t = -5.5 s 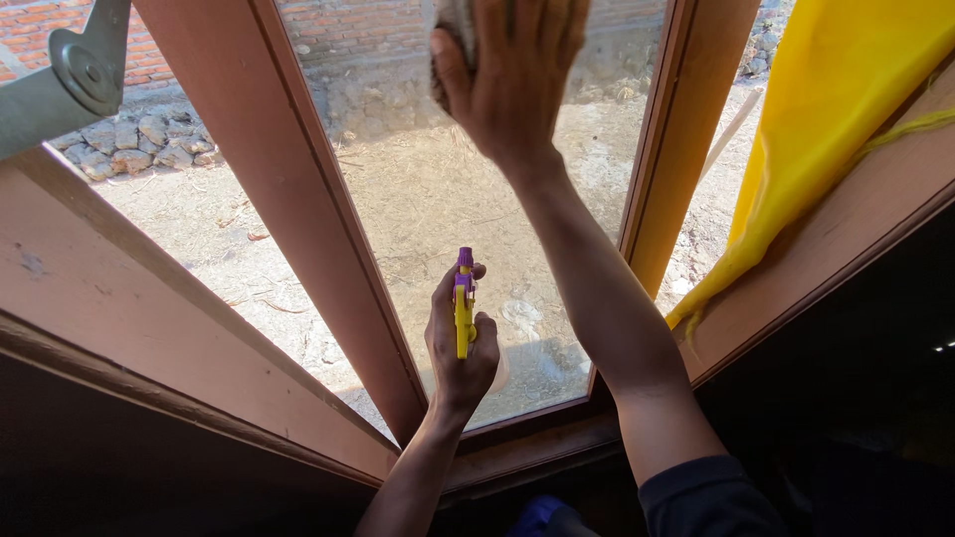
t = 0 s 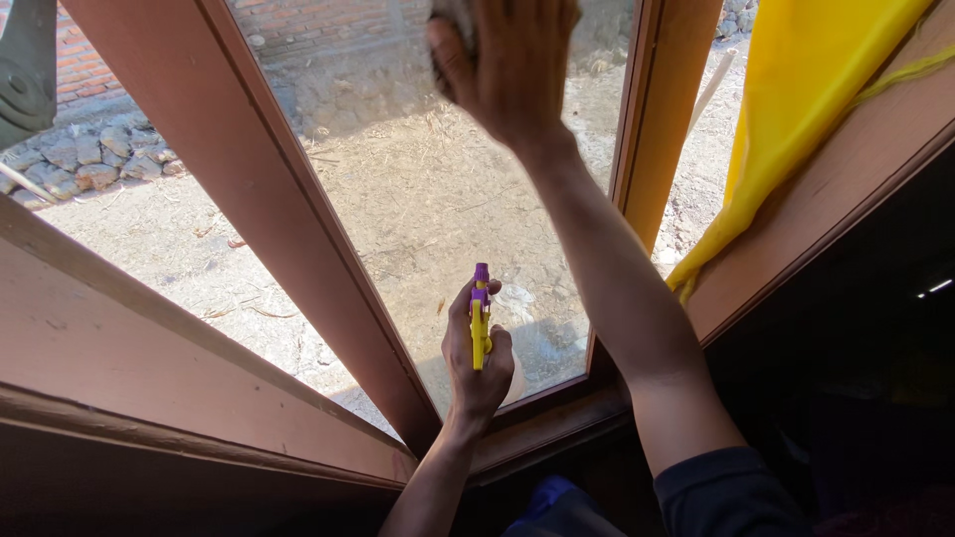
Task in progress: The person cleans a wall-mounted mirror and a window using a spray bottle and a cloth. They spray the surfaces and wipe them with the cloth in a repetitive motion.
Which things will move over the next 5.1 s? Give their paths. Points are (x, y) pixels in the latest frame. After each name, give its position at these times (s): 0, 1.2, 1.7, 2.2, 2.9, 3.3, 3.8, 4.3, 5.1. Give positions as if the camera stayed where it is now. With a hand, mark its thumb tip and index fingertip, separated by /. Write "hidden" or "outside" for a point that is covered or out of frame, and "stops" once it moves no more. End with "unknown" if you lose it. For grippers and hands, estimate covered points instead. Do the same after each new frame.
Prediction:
spray bottle with yellow and purple nozzle: (480, 328) (457, 340) (440, 350) (456, 336) (467, 304) (468, 288) (472, 293) stops
gray-brown cleaning cloth: (485, 27) (409, 71) (352, 92) (481, 32) (482, 78) (526, 55) (557, 8) (571, 7) (555, 60)
left hand: (494, 331)/(478, 279) (472, 336)/(449, 287) (455, 346)/(429, 297) (470, 336)/(447, 285) (482, 302)/(461, 252) (482, 288)/(462, 235) (486, 294)/(467, 242) stops
right hand: (432, 33)/outside (357, 96)/(364, 19) (306, 123)/(288, 54) (448, 26)/outside (433, 96)/(459, 32) (475, 66)/(518, 1) outside outside (517, 68)/(560, 3)

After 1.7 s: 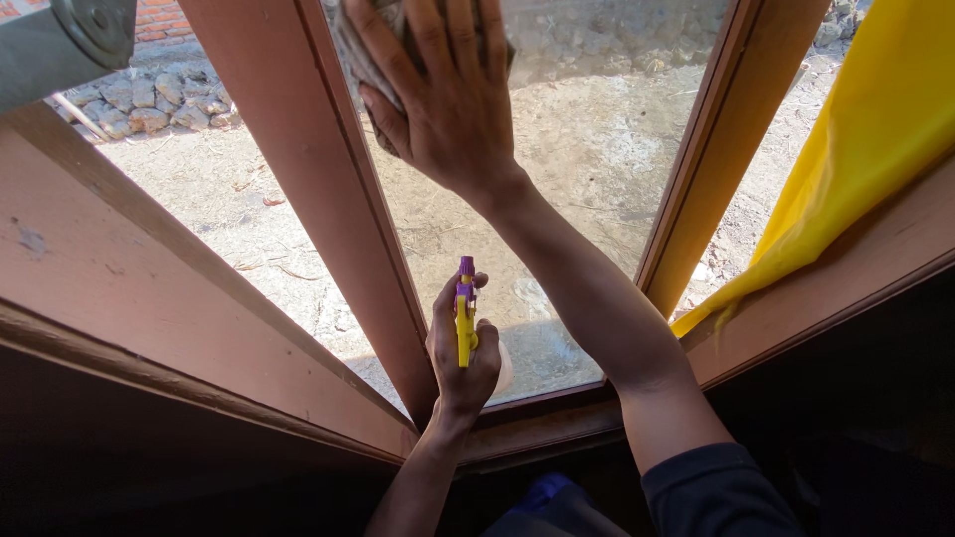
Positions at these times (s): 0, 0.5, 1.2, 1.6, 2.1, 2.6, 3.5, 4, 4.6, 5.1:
spray bottle with yellow and purple nozzle: (466, 325) (483, 314) (497, 285) (500, 269) (504, 274) (513, 278) stops
gray-brown cleaning cloth: (415, 60) (549, 11) (544, 59) (591, 39) outside outside (620, 47) (588, 41) (548, 33) (589, 34)
left hand: (480, 324)/(462, 272) (497, 317)/(481, 263) (512, 285)/(498, 233) (514, 271)/(502, 216) (517, 278)/(506, 223) (528, 280)/(518, 227) stops
right hand: (368, 86)/(361, 15) (517, 2)/outside (491, 73)/(527, 9) (537, 47)/outside outside outside (580, 53)/outside unknown

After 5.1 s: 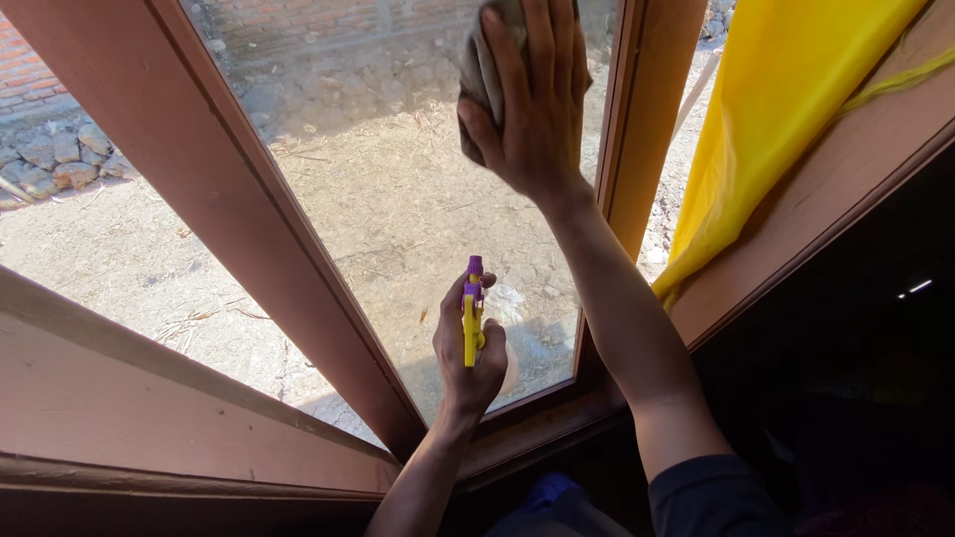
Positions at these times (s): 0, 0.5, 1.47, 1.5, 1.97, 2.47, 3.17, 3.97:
spray bottle with yellow and purple nozzle: (473, 324) (478, 331) (473, 335) (474, 336) (456, 335) (448, 340) (439, 352) (406, 369)
gray-brown cleaning cloth: (518, 75) (490, 80) (527, 99) (530, 106) (468, 64) (439, 31) (379, 85) (331, 51)
left hand: (489, 324)/(470, 273) (493, 332)/(475, 277) (488, 335)/(471, 284) (488, 335)/(470, 284) (473, 333)/(451, 283) (464, 337)/(442, 287) (454, 348)/(429, 298) (423, 360)/(393, 312)
right hand: (467, 94)/(498, 17) (439, 116)/(459, 49) (478, 131)/(497, 68) (483, 129)/(504, 66) (408, 83)/(433, 8) (387, 40)/outside (325, 156)/(312, 81) (271, 76)/outside

